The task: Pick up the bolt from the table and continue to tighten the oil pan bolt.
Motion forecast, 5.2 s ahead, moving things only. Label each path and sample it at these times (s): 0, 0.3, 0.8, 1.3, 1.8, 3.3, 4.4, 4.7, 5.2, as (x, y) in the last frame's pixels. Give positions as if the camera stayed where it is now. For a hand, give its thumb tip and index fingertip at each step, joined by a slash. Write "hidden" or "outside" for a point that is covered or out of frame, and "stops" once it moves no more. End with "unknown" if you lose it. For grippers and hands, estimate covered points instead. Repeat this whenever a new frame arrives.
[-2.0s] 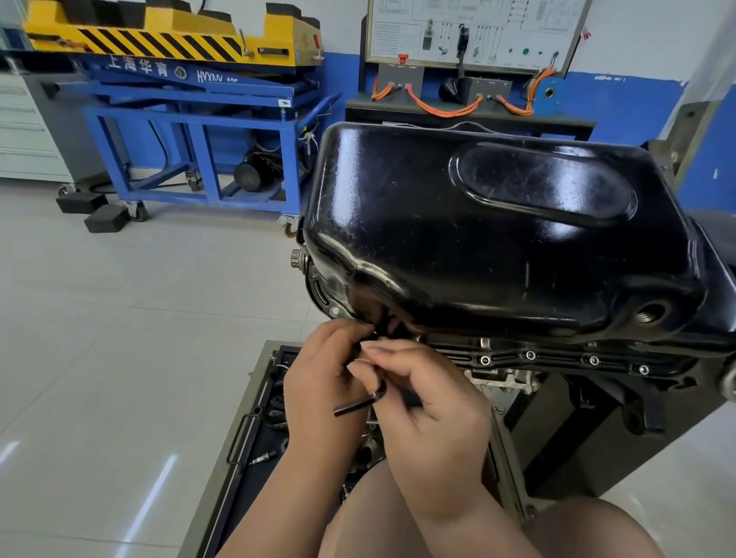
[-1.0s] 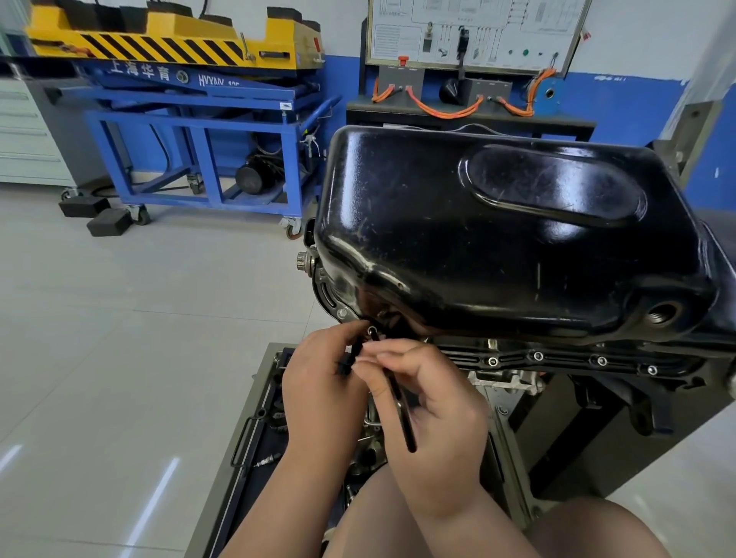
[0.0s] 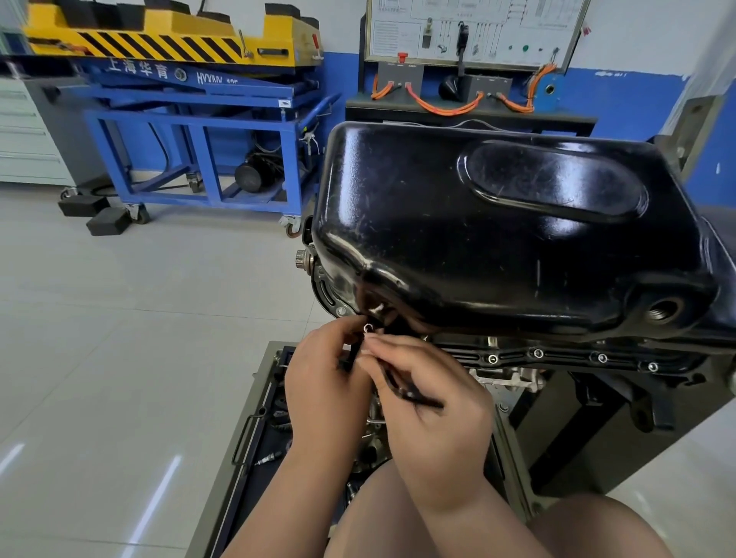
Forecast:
black L-shaped hex key: (398, 388) (374, 386) (374, 392) (397, 380) (379, 365) (357, 362) (360, 392) (385, 380) (371, 391)
left hand: (364, 343)/(373, 318) (358, 348)/(375, 329) (365, 351)/(379, 331) (365, 349)/(382, 338) (368, 344)/(382, 320) (361, 348)/(371, 367) (358, 353)/(381, 342) (360, 356)/(378, 332) (362, 353)/(381, 332)
right hand: (371, 361)/(370, 340) (370, 360)/(362, 329) (360, 364)/(362, 331) (353, 353)/(366, 338) (379, 359)/(361, 330) (363, 357)/(350, 322) (370, 358)/(344, 330) (359, 355)/(361, 350) (370, 355)/(352, 328)

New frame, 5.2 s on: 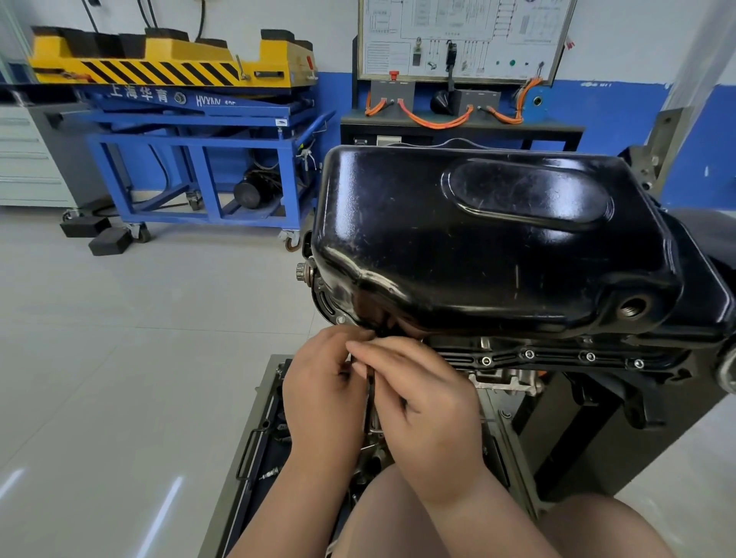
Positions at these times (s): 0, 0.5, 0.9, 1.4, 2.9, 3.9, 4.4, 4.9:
black L-shaped hex key: (370, 392) (373, 380) (366, 371) (392, 385) (363, 369) (368, 373) (381, 384) (389, 367)
left hand: (361, 359)/(378, 338) (358, 355)/(379, 336) (365, 358)/(379, 328) (363, 352)/(371, 327) (363, 354)/(381, 334) (361, 359)/(382, 339) (363, 360)/(374, 358) (363, 360)/(380, 338)
right hand: (368, 360)/(351, 334) (372, 364)/(351, 327) (367, 357)/(365, 347) (372, 360)/(370, 335) (378, 354)/(361, 332) (378, 356)/(362, 327) stops

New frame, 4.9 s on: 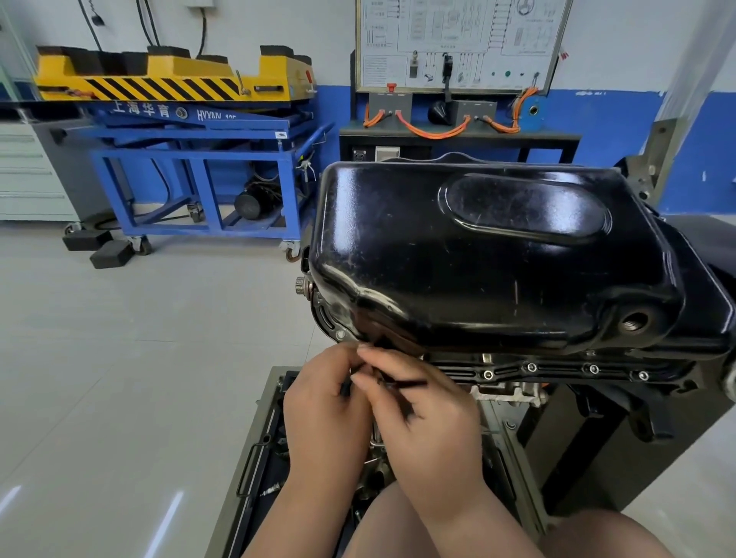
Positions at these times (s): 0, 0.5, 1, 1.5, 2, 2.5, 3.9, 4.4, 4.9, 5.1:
black L-shaped hex key: (390, 383) (383, 381) (378, 372) (361, 395) (388, 379) (375, 370) hidden hidden (559, 390) outside
left hand: (364, 375)/(381, 353) (368, 378)/(389, 349) (370, 372)/(385, 365) (365, 381)/(380, 360) (371, 371)/(384, 355) (371, 375)/(384, 357) (414, 383)/(391, 410) (391, 380)/(379, 400) (605, 440)/(574, 487) outside
right hand: (360, 369)/(359, 340) (368, 379)/(367, 358) (372, 368)/(369, 341) (360, 371)/(360, 357) (368, 373)/(361, 348) (364, 373)/(362, 358) unknown

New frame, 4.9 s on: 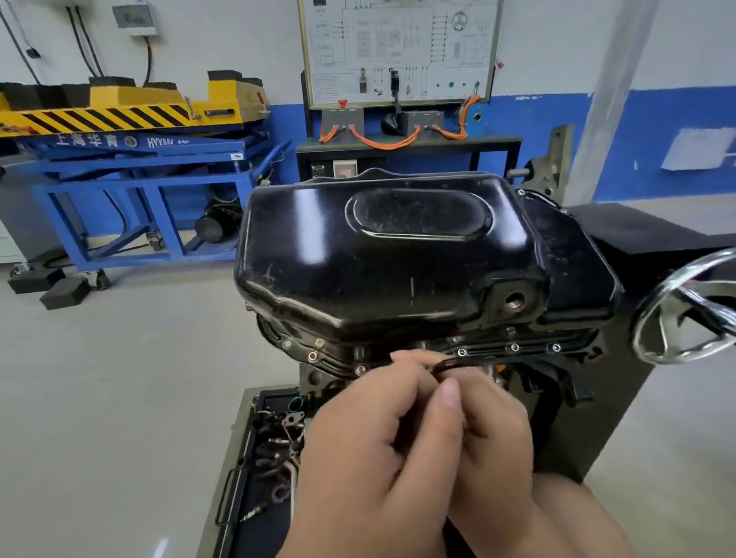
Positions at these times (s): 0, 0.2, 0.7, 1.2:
black L-shaped hex key: (446, 365) (609, 352) outside outside
left hand: (463, 397)/(449, 440) (635, 380)/(624, 378) outside outside
right hand: (421, 383)/(396, 385) (581, 371)/(555, 380) outside outside

